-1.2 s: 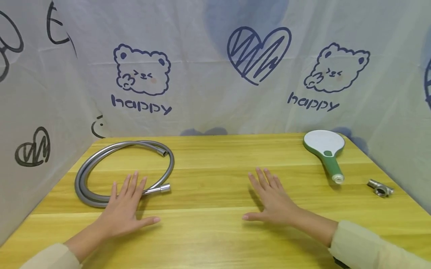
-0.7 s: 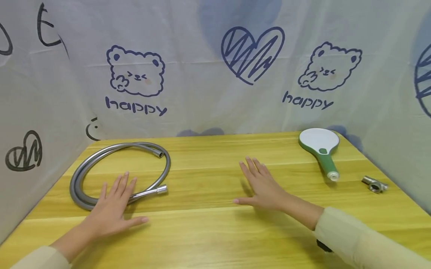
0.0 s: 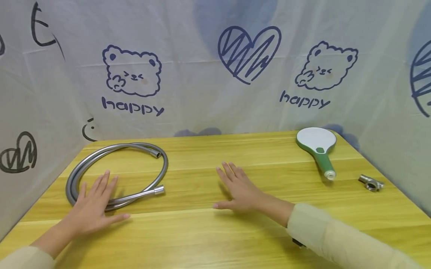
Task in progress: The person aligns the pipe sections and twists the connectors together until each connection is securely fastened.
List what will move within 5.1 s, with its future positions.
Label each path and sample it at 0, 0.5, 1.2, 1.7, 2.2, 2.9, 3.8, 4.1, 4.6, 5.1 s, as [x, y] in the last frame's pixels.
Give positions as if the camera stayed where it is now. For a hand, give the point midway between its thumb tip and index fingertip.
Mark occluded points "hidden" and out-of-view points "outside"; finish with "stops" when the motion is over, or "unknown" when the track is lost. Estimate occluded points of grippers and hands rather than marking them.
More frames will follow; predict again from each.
left hand: [127, 190] [118, 188] [105, 183] [100, 181] [97, 178] [96, 174] [92, 176] [91, 176] unknown
right hand: [214, 183] [198, 188] [172, 190] [162, 189] [156, 188] [154, 189] [154, 185] stops

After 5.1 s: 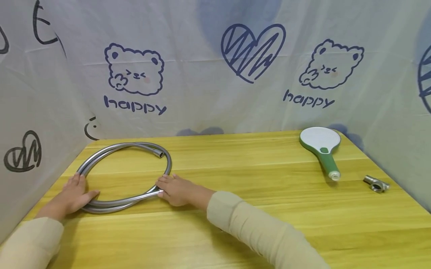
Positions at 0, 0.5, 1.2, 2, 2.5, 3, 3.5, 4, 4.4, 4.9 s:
coiled silver shower hose: [123, 177] [125, 178] [126, 179] [128, 179] [131, 180] [136, 181] [140, 182] [143, 183] [145, 183] [147, 184]
left hand: [95, 178] [98, 179] [99, 180] [101, 180] [104, 181] [107, 182] unknown

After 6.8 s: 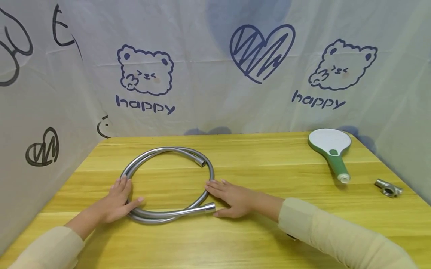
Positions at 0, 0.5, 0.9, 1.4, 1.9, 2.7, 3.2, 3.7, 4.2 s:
coiled silver shower hose: [167, 185] [171, 187] [173, 187] [176, 188] [180, 188] [187, 191] [192, 192] [197, 193] [198, 193]
left hand: [140, 187] [143, 187] [149, 190] [151, 191] [153, 192] [160, 196] unknown

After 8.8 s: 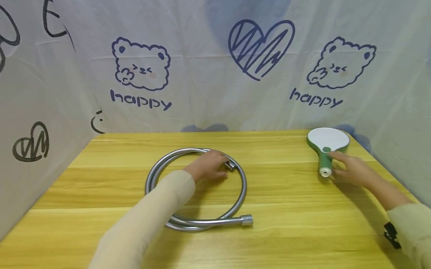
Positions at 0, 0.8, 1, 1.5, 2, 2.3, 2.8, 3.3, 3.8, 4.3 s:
green and white shower head: [327, 146] [327, 147] [327, 145] [327, 146] [325, 148] [324, 148] [322, 152] [318, 156] [314, 159] [311, 160]
left hand: [226, 166] [225, 166] [225, 165] [226, 164] [226, 165] [226, 166] [227, 163] [229, 159] stops
right hand: [323, 162] [311, 160] [307, 158] [300, 159] [295, 160] [294, 162] [289, 162] [283, 164] [277, 164] [269, 163]

